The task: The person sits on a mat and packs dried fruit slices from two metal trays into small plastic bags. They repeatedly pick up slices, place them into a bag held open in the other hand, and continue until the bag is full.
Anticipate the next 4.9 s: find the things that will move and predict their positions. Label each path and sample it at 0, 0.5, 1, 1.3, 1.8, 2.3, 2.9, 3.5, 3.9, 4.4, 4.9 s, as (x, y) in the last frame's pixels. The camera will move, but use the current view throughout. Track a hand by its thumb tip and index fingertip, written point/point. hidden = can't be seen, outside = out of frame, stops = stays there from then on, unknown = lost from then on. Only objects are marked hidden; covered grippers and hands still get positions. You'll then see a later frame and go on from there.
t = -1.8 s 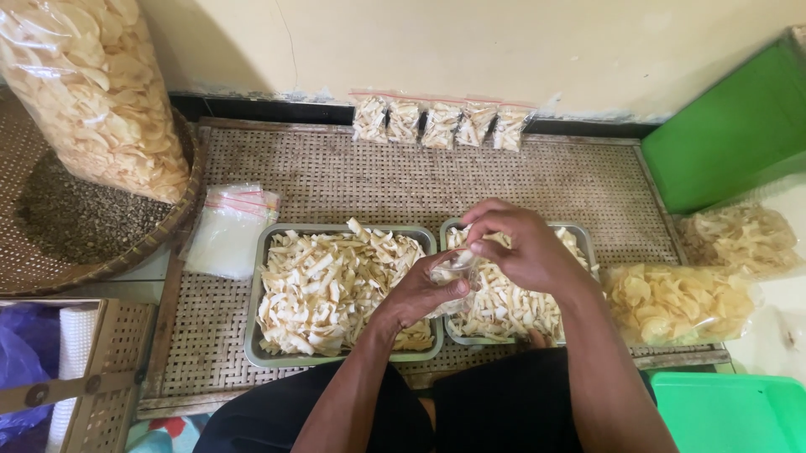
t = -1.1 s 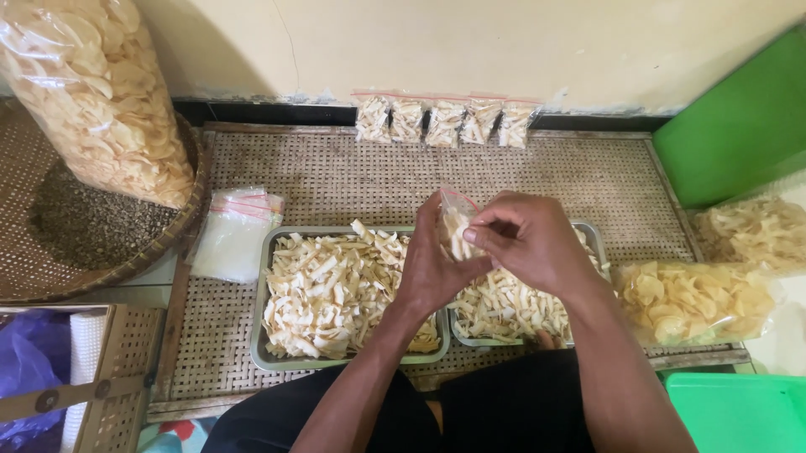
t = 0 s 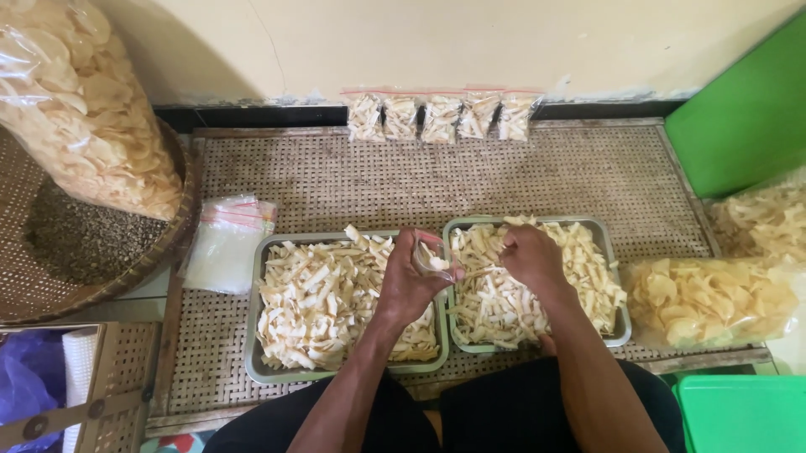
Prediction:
small clear zip bag of dried slices: (432, 260) (445, 264) (443, 257) (434, 255) (431, 237) (435, 247) (433, 242) (427, 247) (431, 247) (438, 257) (448, 259)
left hand: (467, 270)/(436, 244) (463, 280)/(444, 250) (464, 277)/(446, 242) (459, 271)/(438, 235) (471, 270)/(413, 206) (468, 269)/(428, 223) (466, 261)/(418, 229) (461, 267)/(420, 243) (466, 265)/(423, 240) (474, 278)/(420, 233) (476, 283)/(438, 239)
right hand: (504, 252)/(504, 249) (508, 250)/(506, 240) (459, 265)/(467, 271) (440, 258)/(443, 260) (464, 233)/(457, 239) (454, 261)/(450, 271) (521, 244)/(519, 232) (504, 262)/(508, 251) (527, 259)/(522, 250) (532, 257)/(525, 254) (536, 255)/(530, 243)

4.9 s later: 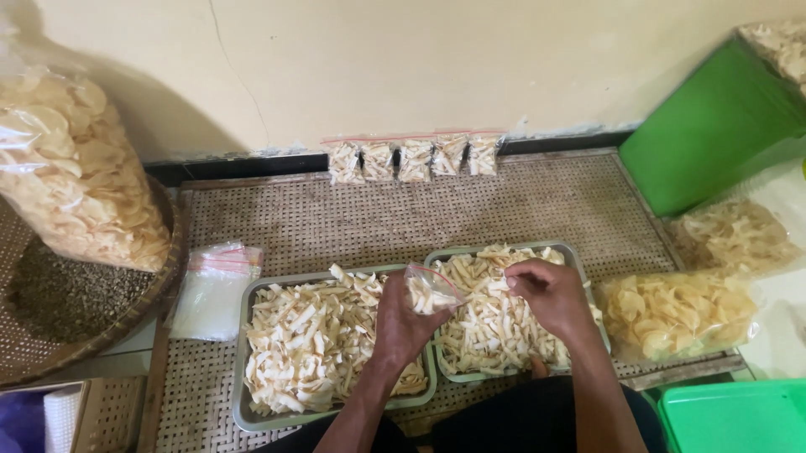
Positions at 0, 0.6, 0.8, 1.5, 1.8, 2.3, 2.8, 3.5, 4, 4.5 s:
left hand: (459, 312)/(420, 273) (460, 313)/(424, 269) (464, 313)/(428, 271) (457, 300)/(413, 271) (459, 301)/(416, 271) (460, 313)/(422, 271) (464, 317)/(431, 272) (465, 315)/(432, 271) (467, 319)/(438, 273) (467, 310)/(425, 275)
right hand: (513, 282)/(506, 271) (446, 284)/(435, 286) (442, 288)/(431, 284) (492, 333)/(493, 301) (504, 321)/(498, 301) (501, 287)/(507, 272) (444, 290)/(446, 281) (455, 303)/(458, 280) (453, 306)/(444, 312) (499, 290)/(496, 283)

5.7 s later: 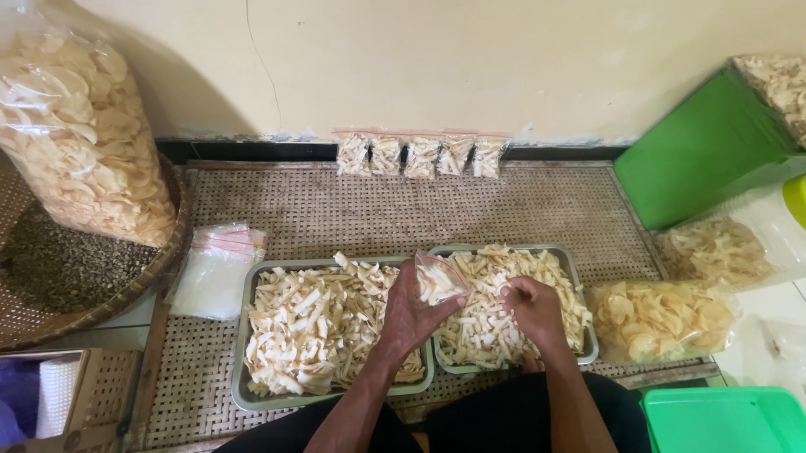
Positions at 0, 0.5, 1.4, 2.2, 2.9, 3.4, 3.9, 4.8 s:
small clear zip bag of dried slices: (438, 279) (447, 281) (448, 276) (449, 265) (454, 267) (454, 265) (450, 273) (444, 282)
left hand: (472, 300)/(430, 268) (474, 301)/(435, 266) (473, 305)/(441, 254) (471, 293)/(446, 266) (470, 296)/(457, 275) (465, 287)/(449, 279) (470, 295)/(454, 262) (415, 259)/(419, 257)
right hand: (506, 291)/(503, 289) (475, 279)/(465, 273) (468, 260)/(462, 266) (475, 258)/(463, 256) (482, 252)/(478, 255) (495, 247)/(473, 251) (478, 276)/(468, 270) (467, 270)/(465, 264)

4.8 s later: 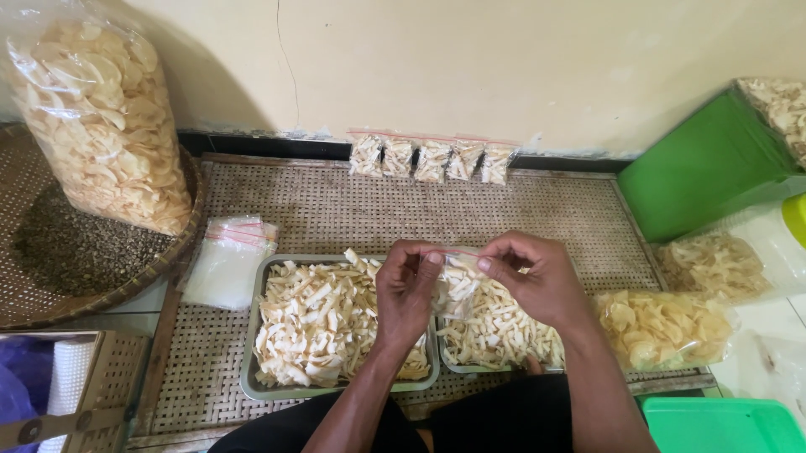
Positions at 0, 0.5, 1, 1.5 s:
small clear zip bag of dried slices: (458, 277) (468, 273) (477, 288) (472, 301)
left hand: (431, 253)/(435, 251) (455, 263)/(449, 264) (459, 276)/(460, 281) (461, 283)/(458, 288)
right hand: (481, 266)/(479, 259) (489, 262)/(487, 259) (487, 273)/(487, 275) (472, 280)/(476, 289)

